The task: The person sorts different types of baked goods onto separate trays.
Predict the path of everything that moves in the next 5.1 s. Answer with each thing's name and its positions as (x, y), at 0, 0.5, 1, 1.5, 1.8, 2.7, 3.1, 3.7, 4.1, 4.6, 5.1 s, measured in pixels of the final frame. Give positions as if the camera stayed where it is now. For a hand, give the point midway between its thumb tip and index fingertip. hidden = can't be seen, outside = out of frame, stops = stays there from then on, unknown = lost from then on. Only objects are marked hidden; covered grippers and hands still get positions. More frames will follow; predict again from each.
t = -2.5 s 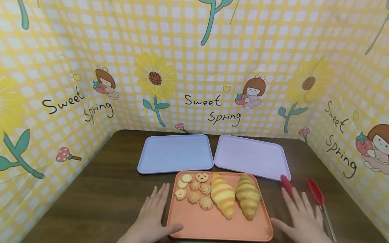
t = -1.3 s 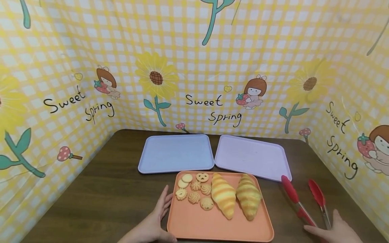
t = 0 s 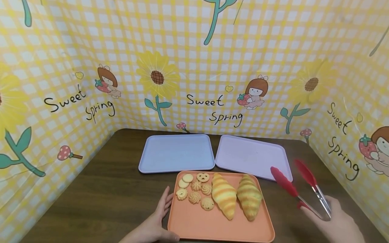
red-tipped metal tongs: (307, 194) (280, 196) (274, 208) (272, 210) (272, 209) (274, 202) (275, 191) (282, 180) (284, 174) (284, 166) (289, 163)
darker brown croissant: (250, 197) (250, 197) (250, 197) (249, 196) (250, 196) (250, 191) (253, 179) (261, 168) (265, 163) (266, 156) (273, 153)
right hand: (306, 201) (280, 203) (276, 216) (274, 218) (273, 219) (273, 212) (275, 199) (282, 187) (284, 180) (283, 173) (288, 169)

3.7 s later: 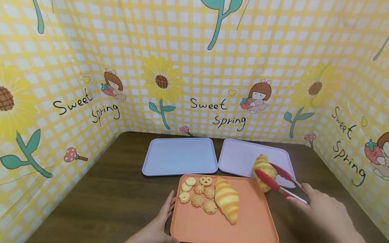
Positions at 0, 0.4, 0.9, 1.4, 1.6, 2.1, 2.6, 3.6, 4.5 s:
red-tipped metal tongs: (286, 184) (288, 178) (288, 170) (292, 167) (294, 168) (294, 168) (295, 171) (291, 167) (268, 179)
darker brown croissant: (264, 172) (268, 166) (270, 159) (276, 157) (278, 157) (278, 157) (277, 161) stops
right hand: (286, 192) (288, 184) (286, 177) (292, 173) (293, 172) (294, 172) (295, 176) (291, 175) (268, 186)

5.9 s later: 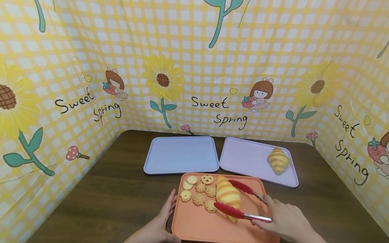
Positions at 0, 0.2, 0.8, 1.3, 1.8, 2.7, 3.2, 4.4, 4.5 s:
red-tipped metal tongs: (249, 205) (249, 205) (248, 205) (247, 205) (248, 201) (252, 185) (256, 176) (257, 163) (257, 163)
bright yellow striped croissant: (228, 198) (228, 198) (228, 197) (228, 197) (228, 192) (234, 175) (239, 166) (243, 154) (243, 153)
right hand: (249, 209) (249, 210) (248, 212) (248, 213) (248, 207) (253, 194) (256, 184) (256, 171) (255, 169)

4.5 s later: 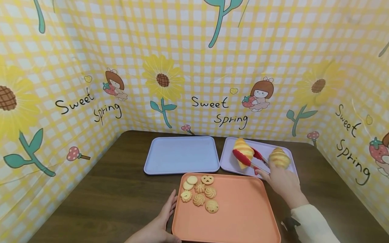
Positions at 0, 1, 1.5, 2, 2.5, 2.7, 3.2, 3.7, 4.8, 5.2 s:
red-tipped metal tongs: (257, 163) (257, 158) (257, 160) (257, 161) (255, 157) (253, 161) (246, 175) (242, 194) (238, 213) (237, 213)
right hand: (255, 169) (254, 164) (255, 163) (255, 162) (254, 163) (253, 165) (247, 180) (243, 197) (242, 220) (240, 219)

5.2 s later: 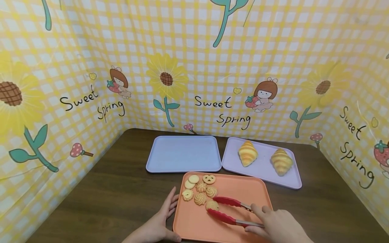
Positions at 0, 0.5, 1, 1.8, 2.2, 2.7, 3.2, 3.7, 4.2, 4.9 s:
red-tipped metal tongs: (239, 213) (239, 213) (238, 202) (233, 177) (229, 169) (224, 156) (222, 151) (219, 147) stops
round cookie with dark specks: (212, 205) (212, 205) (212, 193) (210, 170) (207, 163) (205, 151) (206, 145) stops
right hand: (241, 219) (241, 219) (242, 209) (236, 183) (231, 174) (225, 163) (221, 156) (216, 150) (215, 152) (215, 154)

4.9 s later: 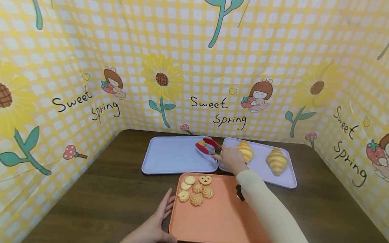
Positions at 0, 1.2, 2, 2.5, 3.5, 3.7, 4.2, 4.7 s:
red-tipped metal tongs: (213, 149) (224, 174) (230, 197) (231, 199) (230, 197) (229, 195) (226, 189) (226, 179)
swirled butter cookie: (208, 192) (208, 192) (208, 192) (208, 192) (207, 189) (206, 186) (205, 179) (205, 170)
right hand: (211, 154) (225, 179) (231, 202) (231, 205) (231, 203) (229, 200) (227, 194) (228, 185)

